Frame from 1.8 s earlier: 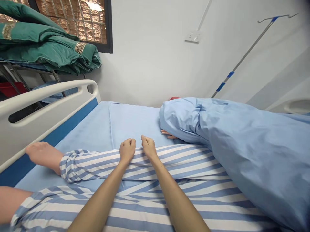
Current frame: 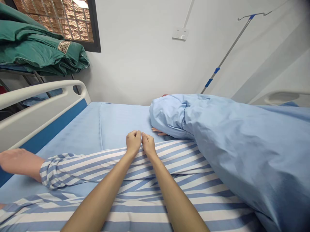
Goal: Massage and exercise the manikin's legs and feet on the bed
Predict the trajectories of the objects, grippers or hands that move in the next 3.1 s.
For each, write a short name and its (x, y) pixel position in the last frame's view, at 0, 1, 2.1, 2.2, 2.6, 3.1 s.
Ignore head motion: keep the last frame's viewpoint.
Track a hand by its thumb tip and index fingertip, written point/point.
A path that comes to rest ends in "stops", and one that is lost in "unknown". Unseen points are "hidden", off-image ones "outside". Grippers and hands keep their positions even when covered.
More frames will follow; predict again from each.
left hand: (139, 132)/(138, 139) (141, 138)/(143, 144) (46, 190)/(40, 204) (44, 192)/(42, 203) (35, 199)/(49, 194) outside/(3, 213)
right hand: (143, 133)/(143, 142) (152, 131)/(156, 141) (139, 140)/(141, 148) (118, 148)/(122, 159) outside (15, 208)/(16, 217)

